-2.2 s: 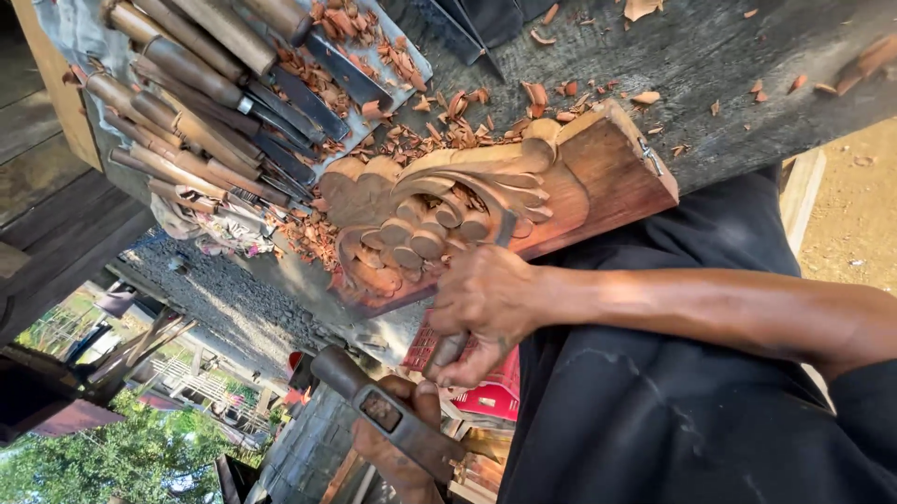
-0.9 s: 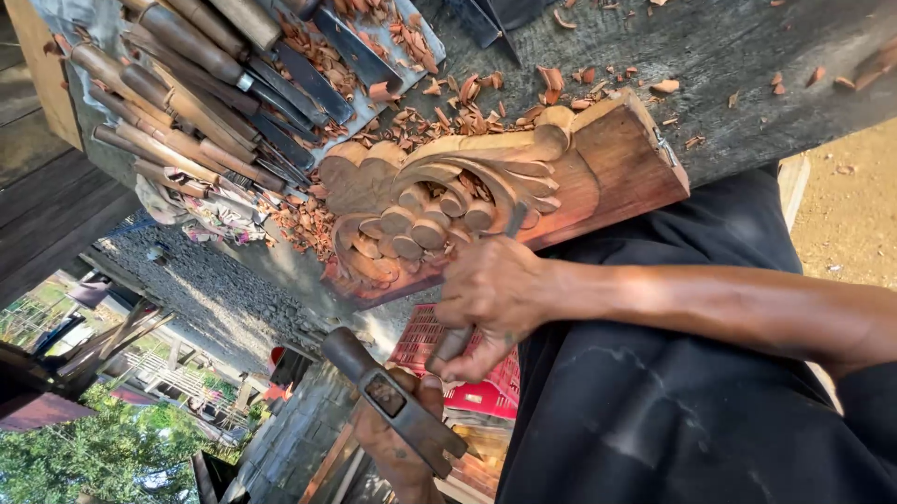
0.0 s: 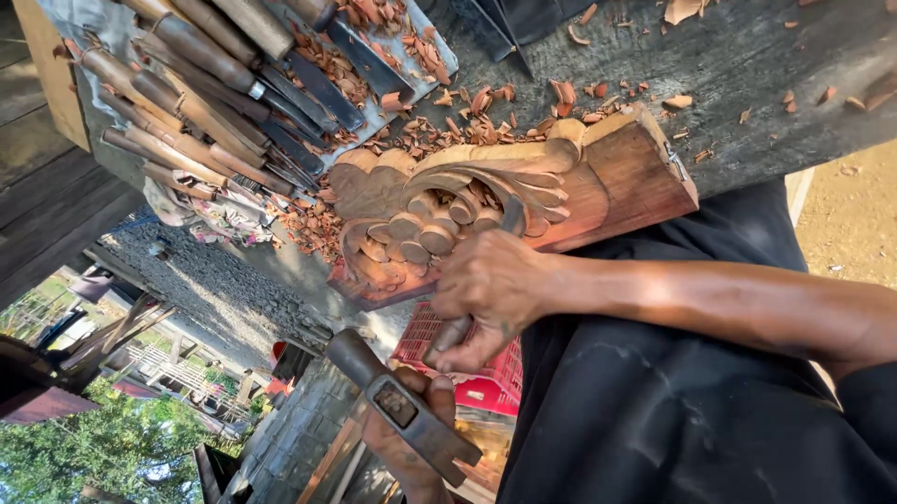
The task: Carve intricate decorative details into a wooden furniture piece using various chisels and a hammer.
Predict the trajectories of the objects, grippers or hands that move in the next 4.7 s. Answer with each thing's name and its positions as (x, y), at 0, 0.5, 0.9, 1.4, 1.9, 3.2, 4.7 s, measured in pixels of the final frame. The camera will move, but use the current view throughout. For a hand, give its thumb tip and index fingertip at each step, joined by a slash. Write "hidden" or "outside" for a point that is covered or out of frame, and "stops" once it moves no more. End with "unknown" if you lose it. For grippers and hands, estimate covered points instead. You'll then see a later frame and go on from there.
claw hammer: (399, 409) (433, 388) (401, 414) (393, 414) (385, 310) (412, 340) (412, 340)
narrow chisel with long dark handle: (460, 325) (465, 319) (442, 310) (447, 328) (516, 382) (559, 392) (462, 57)
left hand: (439, 380)/(424, 387) (454, 376)/(433, 376) (435, 382)/(415, 388) (428, 375)/(412, 387) (402, 316)/(389, 321) (539, 420)/(553, 376) unknown
right hand: (448, 363)/(477, 312) (453, 366)/(483, 308) (428, 352)/(466, 296) (441, 373)/(465, 312) (494, 421)/(536, 390) (564, 400)/(531, 356) (477, 77)/(462, 24)

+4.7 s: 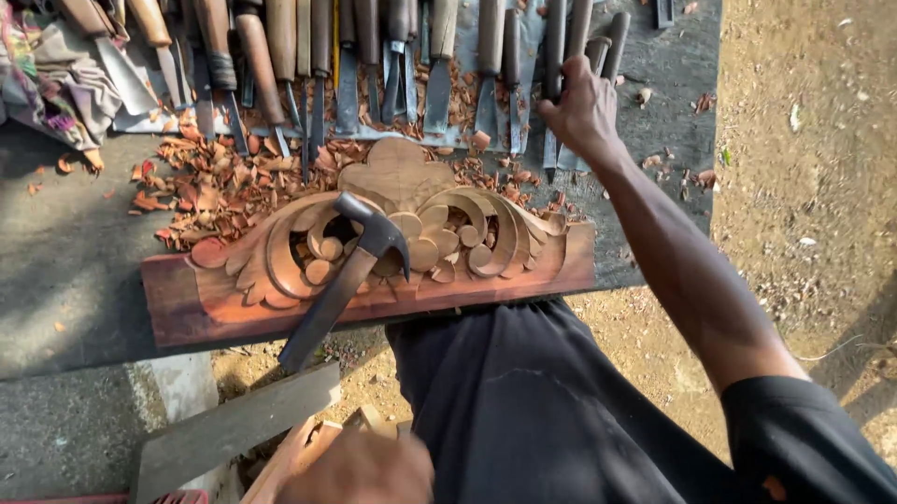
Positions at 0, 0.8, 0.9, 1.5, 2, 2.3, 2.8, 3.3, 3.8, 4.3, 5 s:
narrow chisel with long dark handle: (554, 84) (531, 358) (524, 348) (510, 328) (510, 318) (509, 320) (506, 317) stops
right hand: (554, 98)/(569, 71) (546, 372)/(523, 343) (541, 363)/(512, 336) (524, 347)/(498, 316) (524, 340)/(503, 311) (520, 340)/(510, 312) (505, 335)/(514, 304) (515, 335)/(498, 307) (515, 331)/(498, 306) stops

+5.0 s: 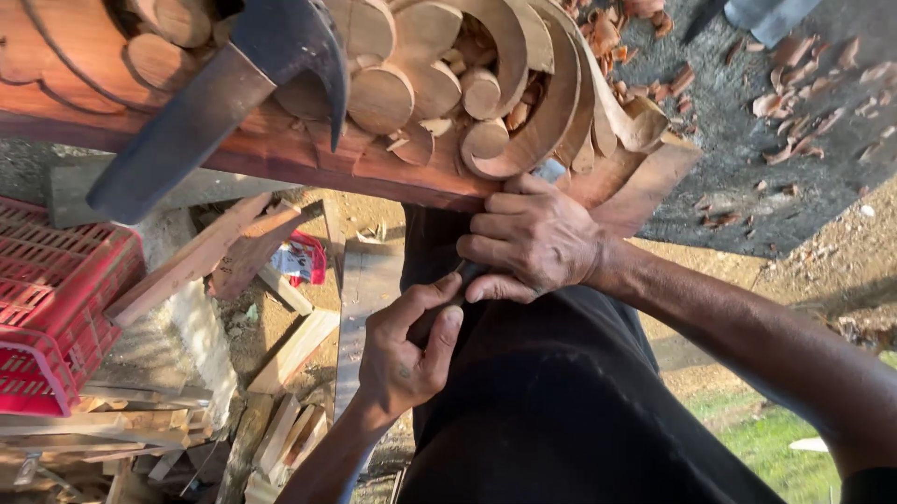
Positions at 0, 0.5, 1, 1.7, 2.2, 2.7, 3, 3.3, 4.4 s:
narrow chisel with long dark handle: (474, 269) (477, 257) (473, 252) (483, 266) (501, 237) (504, 237) (502, 259) (507, 232) (470, 313)
left hand: (452, 311)/(455, 286) (461, 294)/(461, 274) (453, 297)/(455, 273) (465, 293)/(465, 274) (484, 274)/(485, 257) (499, 267)/(498, 254) (490, 279)/(491, 264) (500, 262)/(499, 256) (443, 374)/(443, 334)
right hand: (471, 302)/(472, 254) (460, 286)/(480, 245) (458, 285)/(477, 245) (458, 274)/(491, 240) (467, 243)/(514, 226) (474, 239)/(515, 224) (471, 251)/(510, 230) (477, 234)/(520, 220) (715, 139)/(755, 69)

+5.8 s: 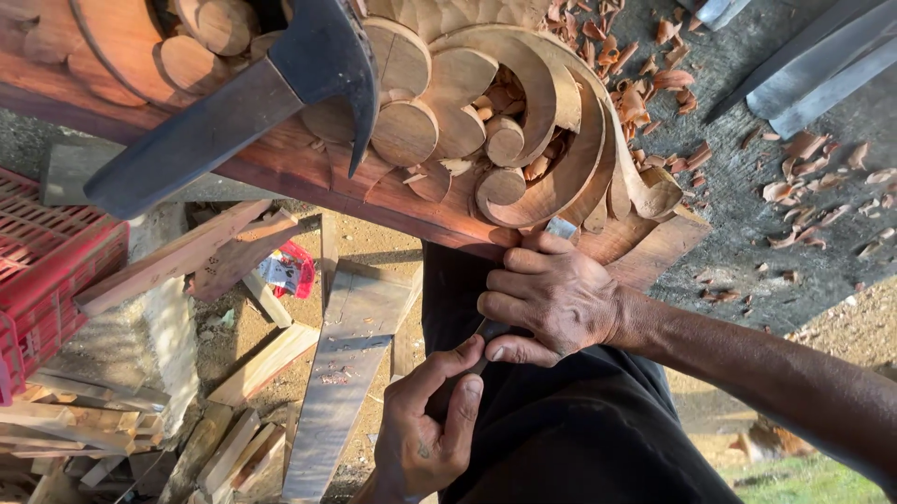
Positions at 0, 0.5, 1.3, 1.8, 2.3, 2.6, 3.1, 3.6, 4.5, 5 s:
narrow chisel with long dark handle: (491, 329) (492, 315) (510, 352) (787, 400) outside outside hidden hidden hidden hidden
left hand: (471, 377)/(476, 347) (477, 361)/(483, 336) (486, 384)/(493, 355) (607, 313)/(611, 259) (632, 357)/(625, 305) (592, 370)/(608, 308) (437, 377)/(428, 351) (375, 485)/(381, 363) unknown
right hand: (489, 355)/(491, 309) (482, 345)/(495, 298) (486, 363)/(508, 320) (778, 363)/(752, 353) outside outside (688, 379)/(695, 357) (558, 429)/(540, 416) (565, 392)/(552, 378) (617, 381)/(604, 376)

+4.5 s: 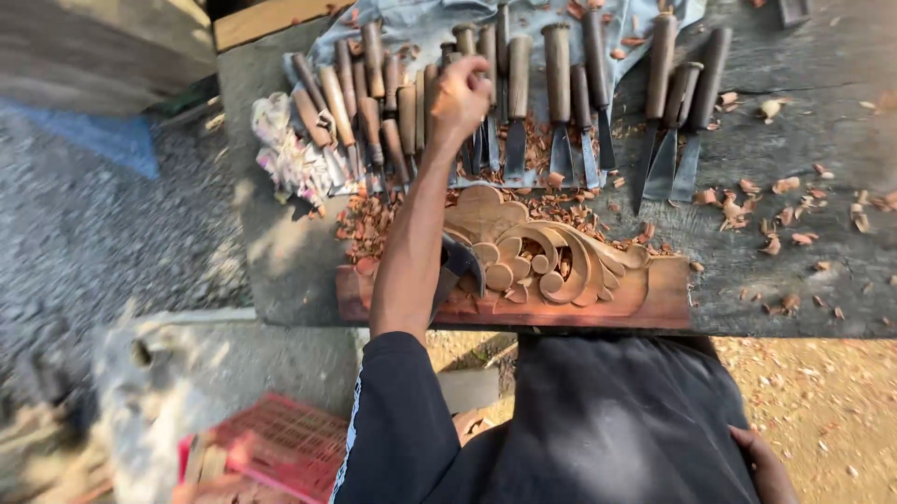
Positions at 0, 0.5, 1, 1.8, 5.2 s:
wide chisel with thick gray-brown handle: (559, 101) (559, 101) (559, 101) (579, 244) hidden
left hand: (483, 88)/(482, 72) (451, 160)/(437, 144) (449, 176)/(448, 175) (625, 419)/(613, 414) (587, 432)/(577, 450)
right hand: (744, 433)/(728, 428) (828, 426)/(815, 429) (876, 418)/(844, 418) (611, 247)/(607, 227) unknown

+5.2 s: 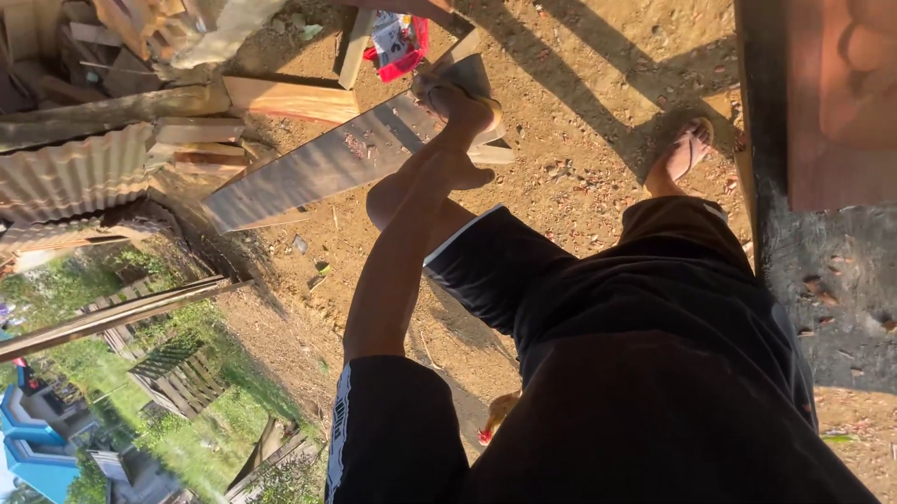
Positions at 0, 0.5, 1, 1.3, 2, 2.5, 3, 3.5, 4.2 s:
wide chisel with thick gray-brown handle: hidden hidden hidden (870, 181) (697, 315) (784, 300) (798, 300) (810, 300) (792, 309)
left hand: (506, 173)/(476, 161) (509, 171)/(479, 157) (521, 155)/(492, 139) (655, 28)/(626, 15) (668, 353)/(692, 325) (751, 343)/(783, 290) (768, 339)/(796, 289) (777, 332)/(806, 294) (797, 387)/(729, 398)

